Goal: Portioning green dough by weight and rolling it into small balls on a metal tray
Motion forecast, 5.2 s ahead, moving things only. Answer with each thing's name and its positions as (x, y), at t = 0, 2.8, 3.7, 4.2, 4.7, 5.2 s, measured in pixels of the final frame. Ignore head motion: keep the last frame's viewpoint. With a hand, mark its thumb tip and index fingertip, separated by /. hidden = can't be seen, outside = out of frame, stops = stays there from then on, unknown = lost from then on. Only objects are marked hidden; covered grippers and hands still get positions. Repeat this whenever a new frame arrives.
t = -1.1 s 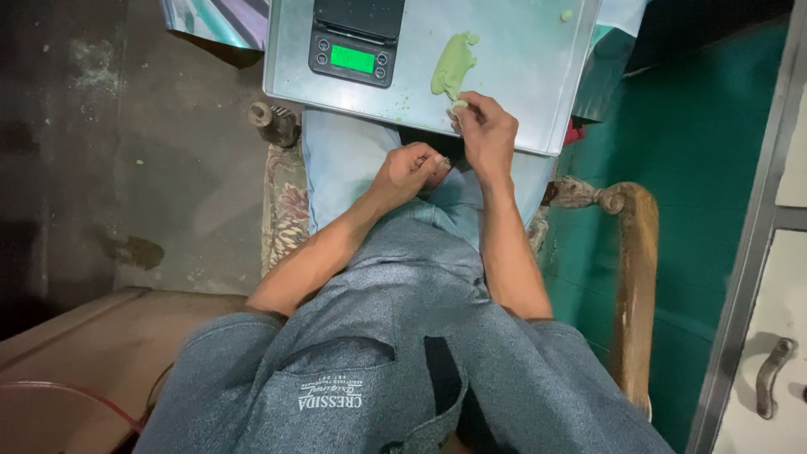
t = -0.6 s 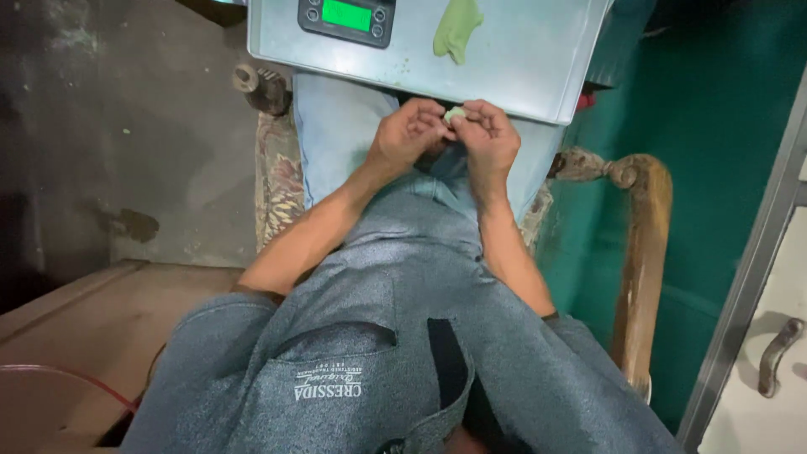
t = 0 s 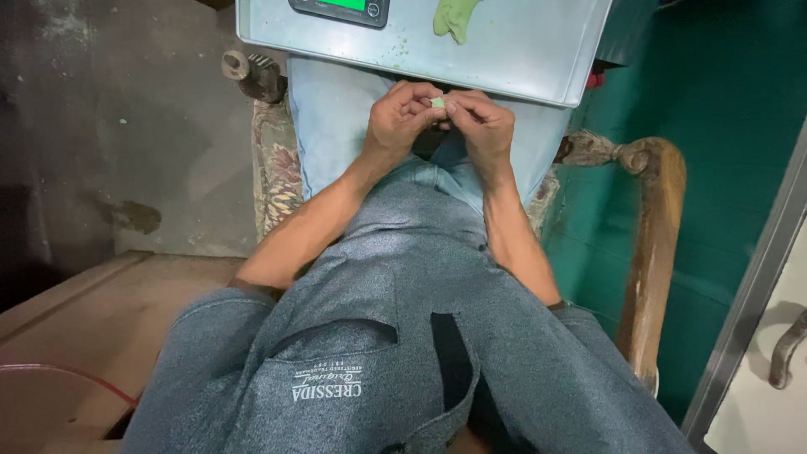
small green dough ball: (438, 102) outside (437, 35) (436, 43) (438, 43) (432, 52)
left hand: (444, 110)/(440, 96) outside (430, 45)/(428, 14) (431, 39)/(432, 30) (434, 44)/(437, 29) (433, 37)/(429, 58)
right hand: (447, 104)/(442, 101) (421, 110)/(417, 109) (441, 47)/(449, 30) (436, 56)/(447, 34) (438, 52)/(444, 40) (430, 62)/(442, 39)

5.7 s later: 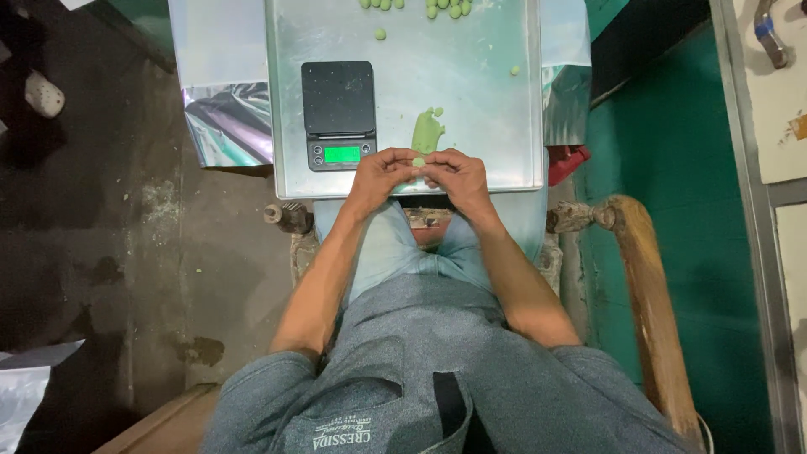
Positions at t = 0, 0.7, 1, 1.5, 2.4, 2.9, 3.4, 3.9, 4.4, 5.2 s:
left hand: (420, 173)/(417, 154) (416, 165)/(418, 166) (418, 167)/(416, 158) (414, 163)/(420, 160) (418, 171)/(417, 163) (422, 176)/(417, 160) (424, 182)/(426, 159) (419, 166)/(417, 161) (419, 164)/(417, 171) (415, 165)/(417, 170)

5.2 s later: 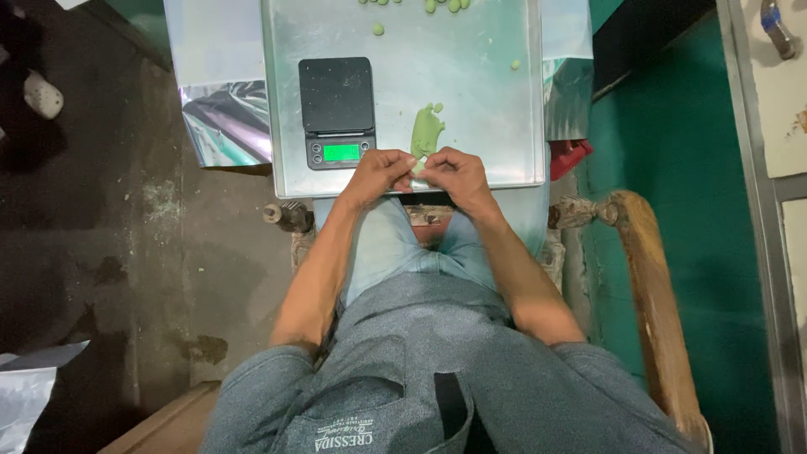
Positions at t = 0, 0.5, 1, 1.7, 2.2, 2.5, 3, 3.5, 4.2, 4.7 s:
small green dough ball: (417, 166) (417, 167) (410, 153) (413, 149) (411, 155) (415, 153) (420, 151) (457, 103) (472, 111) hidden
left hand: (414, 160)/(417, 165) (416, 163)/(415, 170) (407, 165)/(409, 157) (410, 151)/(409, 146) (410, 148)/(411, 166) (414, 153)/(415, 160) (413, 141)/(410, 173) (406, 138)/(416, 161) (409, 141)/(414, 159) (412, 141)/(410, 166)
right hand: (418, 174)/(425, 163) (417, 172)/(424, 162) (417, 166)/(423, 167) (416, 159)/(420, 145) (409, 162)/(414, 146) (407, 158)/(408, 143) (414, 153)/(411, 144) (465, 105)/(460, 95) (474, 102)/(470, 97) (473, 108)/(472, 109)

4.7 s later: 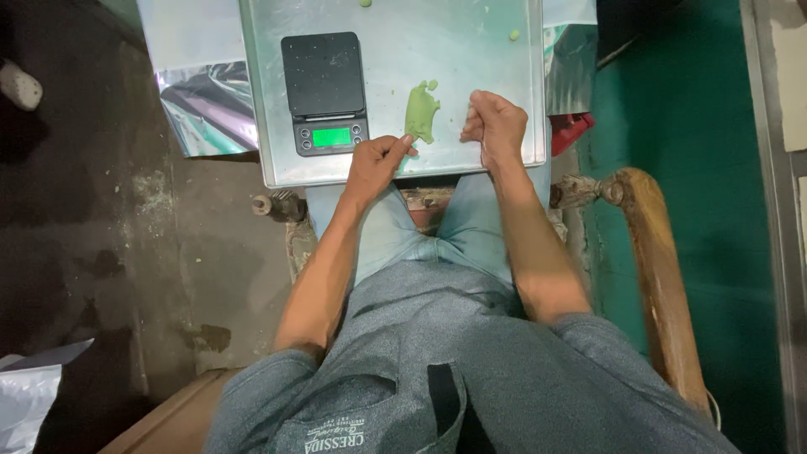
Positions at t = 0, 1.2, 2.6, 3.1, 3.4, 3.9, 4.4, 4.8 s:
left hand: (411, 136)/(409, 162) (410, 138)/(417, 155) (409, 137)/(416, 154) (409, 138)/(416, 155) (409, 137)/(416, 155) (352, 115)/(396, 95) (382, 166)/(400, 115) (366, 177)/(387, 123)
right hand: (474, 96)/(473, 96) (465, 100)/(466, 98) (467, 98)/(462, 98) (469, 98)/(470, 98) (469, 100)/(463, 90) (391, 187)/(384, 150) (381, 212)/(386, 152) (375, 157)/(402, 91)

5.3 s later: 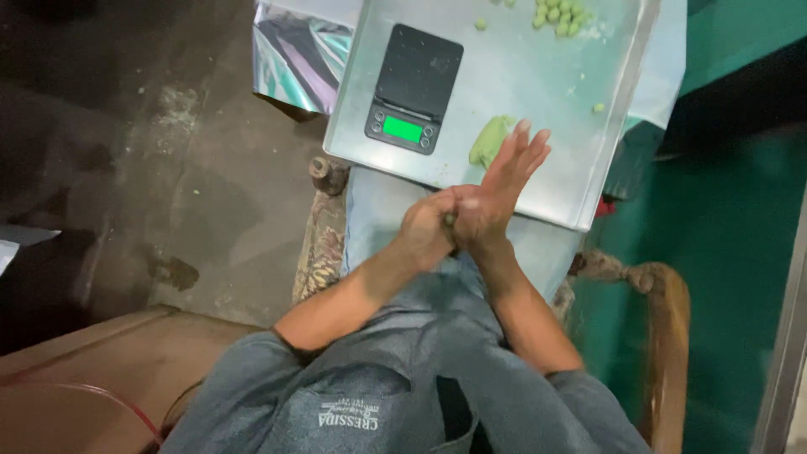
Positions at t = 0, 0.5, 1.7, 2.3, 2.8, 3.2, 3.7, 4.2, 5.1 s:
small green dough ball: hidden (419, 194) (413, 55) (413, 55) (413, 55) (413, 55) (400, 47) (415, 27) hidden
left hand: (462, 201)/(476, 184) (430, 192)/(437, 182) (397, 18)/outside (394, 53)/(388, 33) (287, 84)/(286, 91) (235, 247)/(246, 273) (230, 280)/(235, 289) outside/(273, 2) (415, 61)/(425, 65)
right hand: (462, 207)/(517, 133) (532, 170)/(529, 162) (595, 159)/(587, 159) (573, 137)/(569, 131) (545, 126)/(542, 117) (477, 57)/(471, 45) (406, 51)/(397, 36) (534, 69)/(534, 57) (669, 69)/(665, 66)

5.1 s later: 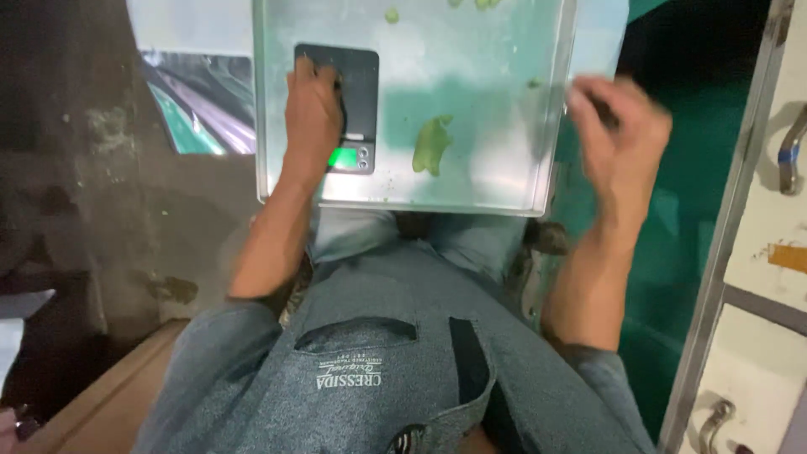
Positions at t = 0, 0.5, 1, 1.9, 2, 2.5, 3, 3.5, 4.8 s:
green dough lump: (431, 145) (431, 145) (430, 154) (428, 173) (428, 168) (433, 153) (433, 154) (440, 158) (434, 145)
left hand: (321, 90)/(334, 89) (416, 94)/(406, 62) (433, 128)/(442, 118) (422, 158)/(422, 151) (420, 161)/(424, 150) (438, 173)/(428, 128) (449, 167)/(436, 130) (447, 164)/(438, 133) (364, 104)/(364, 100)
right hand: (571, 96)/(569, 89) (501, 126)/(508, 125) (507, 116)/(519, 124) (481, 126)/(486, 110) (471, 133)/(475, 116) (447, 165)/(444, 152) (445, 156)/(450, 145) (451, 149)/(452, 141) (460, 131)/(454, 130)

